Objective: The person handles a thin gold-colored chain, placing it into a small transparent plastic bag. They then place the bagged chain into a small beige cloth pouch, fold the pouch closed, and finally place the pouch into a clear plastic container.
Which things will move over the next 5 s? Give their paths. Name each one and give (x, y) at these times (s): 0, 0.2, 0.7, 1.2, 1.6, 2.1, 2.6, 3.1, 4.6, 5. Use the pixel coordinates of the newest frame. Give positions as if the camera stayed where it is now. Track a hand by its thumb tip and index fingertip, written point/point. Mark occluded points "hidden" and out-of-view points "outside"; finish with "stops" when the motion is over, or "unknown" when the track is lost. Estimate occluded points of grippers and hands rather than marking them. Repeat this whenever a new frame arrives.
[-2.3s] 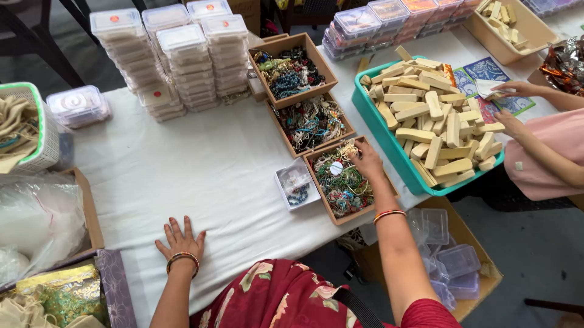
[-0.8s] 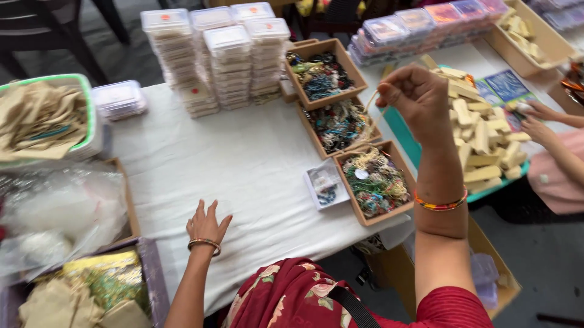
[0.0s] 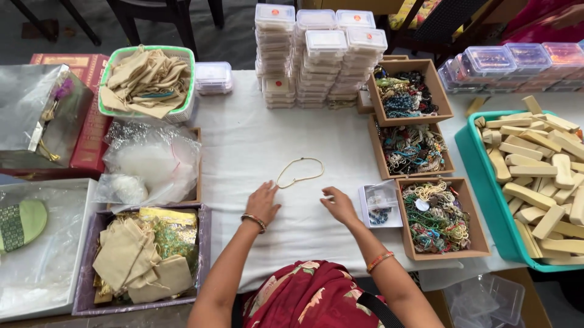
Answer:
thin gold-colored bead chain: (300, 171) (302, 175) (294, 180) (293, 208) (291, 200) (299, 198) (290, 195) (320, 186) (301, 190) (305, 191)
left hand: (280, 206)/(276, 185) (286, 213)/(286, 173) (289, 217)/(291, 198) (277, 211)/(278, 210) (272, 213)/(268, 196) (289, 227)/(279, 199) (290, 225)/(280, 198) (291, 227)/(277, 198) (255, 194)/(260, 196) (256, 202)/(258, 198)
right hand: (320, 199)/(323, 190) (297, 199)/(296, 177) (306, 194)/(306, 185) (314, 198)/(310, 196) (312, 195)/(312, 183) (321, 197)/(329, 178) (302, 208)/(302, 186) (286, 214)/(288, 192) (338, 189)/(338, 189) (353, 177)/(353, 178)

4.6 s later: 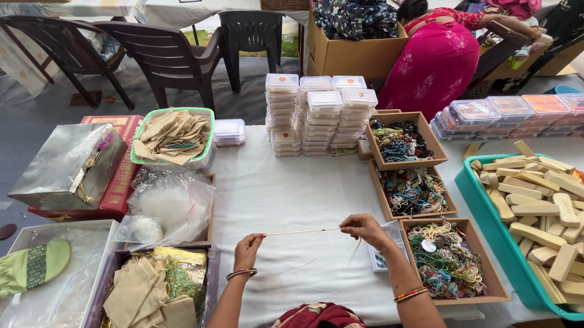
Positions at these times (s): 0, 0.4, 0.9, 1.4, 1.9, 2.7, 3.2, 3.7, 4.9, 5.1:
thin gold-colored bead chain: (306, 231) (310, 233) (317, 232) (316, 231) (320, 226) (319, 232) (315, 218) (301, 225) (302, 227) (280, 220)
left hand: (262, 235)/(267, 237) (262, 244)/(265, 240) (262, 244)/(262, 243) (264, 243)/(261, 244) (267, 249)/(265, 249) (269, 246)/(267, 246) (269, 245)/(267, 235) (251, 238)/(246, 241) (261, 222)/(261, 222) (257, 222)/(260, 222)
right hand: (341, 230)/(340, 229) (357, 219)/(357, 220) (266, 253)/(260, 237) (358, 218)/(360, 224) (290, 248)/(289, 225) (360, 218)/(360, 220) (270, 250)/(272, 225) (330, 220)/(339, 204) (281, 245)/(280, 242) (288, 220)/(287, 225)

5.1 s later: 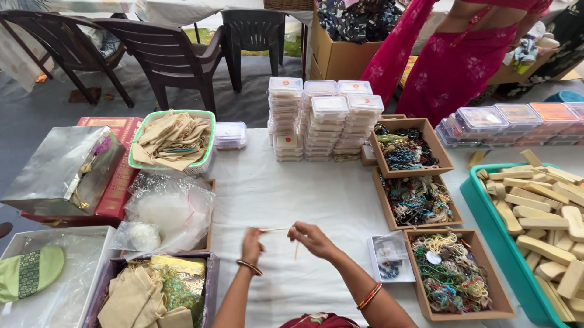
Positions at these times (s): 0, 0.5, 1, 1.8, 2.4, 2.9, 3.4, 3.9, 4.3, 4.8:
thin gold-colored bead chain: (282, 230) (304, 240) (304, 237) (291, 241) (302, 241) (296, 244) (303, 241) (299, 246) (302, 251) (309, 242)
left hand: (258, 230)/(261, 231) (277, 240)/(278, 247) (279, 239)/(279, 242) (274, 247)/(273, 245) (273, 249)/(273, 249) (273, 251)/(273, 250) (275, 252)/(272, 251) (274, 253)/(272, 251) (273, 256)/(272, 254) (309, 247)/(312, 236)
right hand: (290, 232)/(289, 236) (326, 230)/(324, 230) (329, 230)/(327, 226) (300, 248)/(300, 230) (326, 246)/(327, 229) (300, 263)/(298, 241) (283, 263)/(287, 238) (322, 246)/(322, 239) (330, 246)/(327, 244) (313, 242)/(316, 235)

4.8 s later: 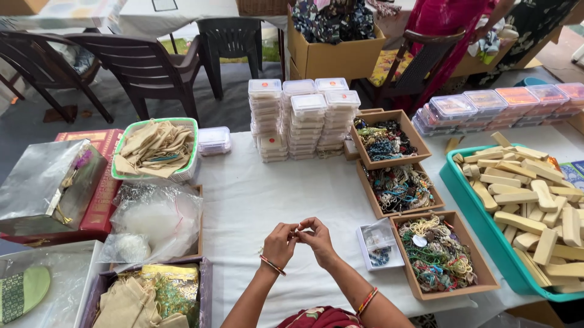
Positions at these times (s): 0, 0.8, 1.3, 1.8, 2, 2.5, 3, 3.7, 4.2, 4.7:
thin gold-colored bead chain: (296, 231) (287, 229) (304, 229) (299, 232) (298, 230) (295, 235) (306, 213) (299, 208) (304, 217) (290, 219)
left hand: (296, 236)/(298, 225) (267, 225)/(268, 222) (274, 238)/(272, 234) (273, 238)/(273, 234) (284, 235)/(286, 228) (294, 233)/(295, 229) (281, 223)/(283, 235) (279, 197)/(287, 195) (302, 216)/(306, 215) (286, 214)/(291, 212)
right hand: (299, 231)/(302, 225) (307, 227)/(302, 227) (273, 254)/(274, 230) (317, 238)/(324, 217) (290, 247)/(291, 228) (299, 225)/(296, 226) (333, 199)/(331, 196) (309, 217)/(307, 222) (303, 222)/(304, 223) (298, 232)/(297, 226)

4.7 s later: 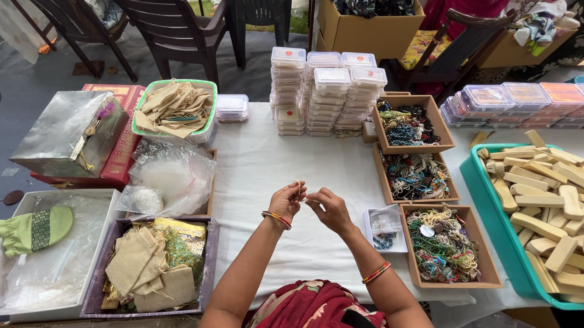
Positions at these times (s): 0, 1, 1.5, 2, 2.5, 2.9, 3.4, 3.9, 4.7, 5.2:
thin gold-colored bead chain: (300, 190) (302, 189) (307, 194) (299, 191) (306, 193) (305, 199) (301, 199) (303, 200) (306, 200) (308, 203)
left hand: (296, 184)/(302, 183) (299, 181)/(303, 185) (306, 192)/(307, 197) (295, 184)/(302, 184) (303, 191)/(307, 195) (302, 193)/(307, 198) (293, 187)/(301, 199) (295, 186)/(301, 199) (302, 190)/(298, 199) (303, 192)/(301, 202)
right hand: (306, 202)/(307, 197) (309, 200)/(306, 193) (311, 197)/(310, 193) (304, 204)/(305, 204) (309, 194)/(310, 191) (314, 192)/(314, 190) (306, 199)/(307, 196) (314, 197)/(310, 193) (307, 202)/(307, 197) (307, 204)/(311, 198)

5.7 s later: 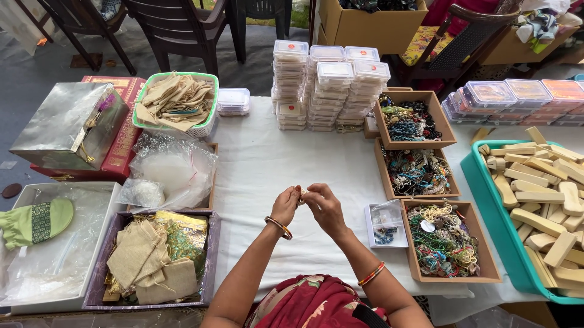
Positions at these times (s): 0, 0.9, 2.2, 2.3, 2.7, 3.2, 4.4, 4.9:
thin gold-colored bead chain: (302, 196) (307, 197) (288, 206) (289, 204) (309, 213) (308, 214) (309, 212) (302, 212)
small transparent plastic bag: hidden hidden hidden hidden hidden hidden (271, 193) (285, 192)
left hand: (299, 185)/(303, 199) (303, 186)/(306, 200) (280, 199)/(278, 197) (260, 192)/(255, 186) (183, 191)/(180, 193) (187, 188)/(177, 180) (268, 207)/(270, 197) (281, 201)/(281, 201)
right hand: (303, 199)/(303, 196) (314, 191)/(306, 191) (293, 202)/(293, 200) (294, 200)/(293, 198) (313, 207)/(313, 206) (312, 210)/(311, 208) (312, 207)/(311, 207) (304, 206)/(304, 206)

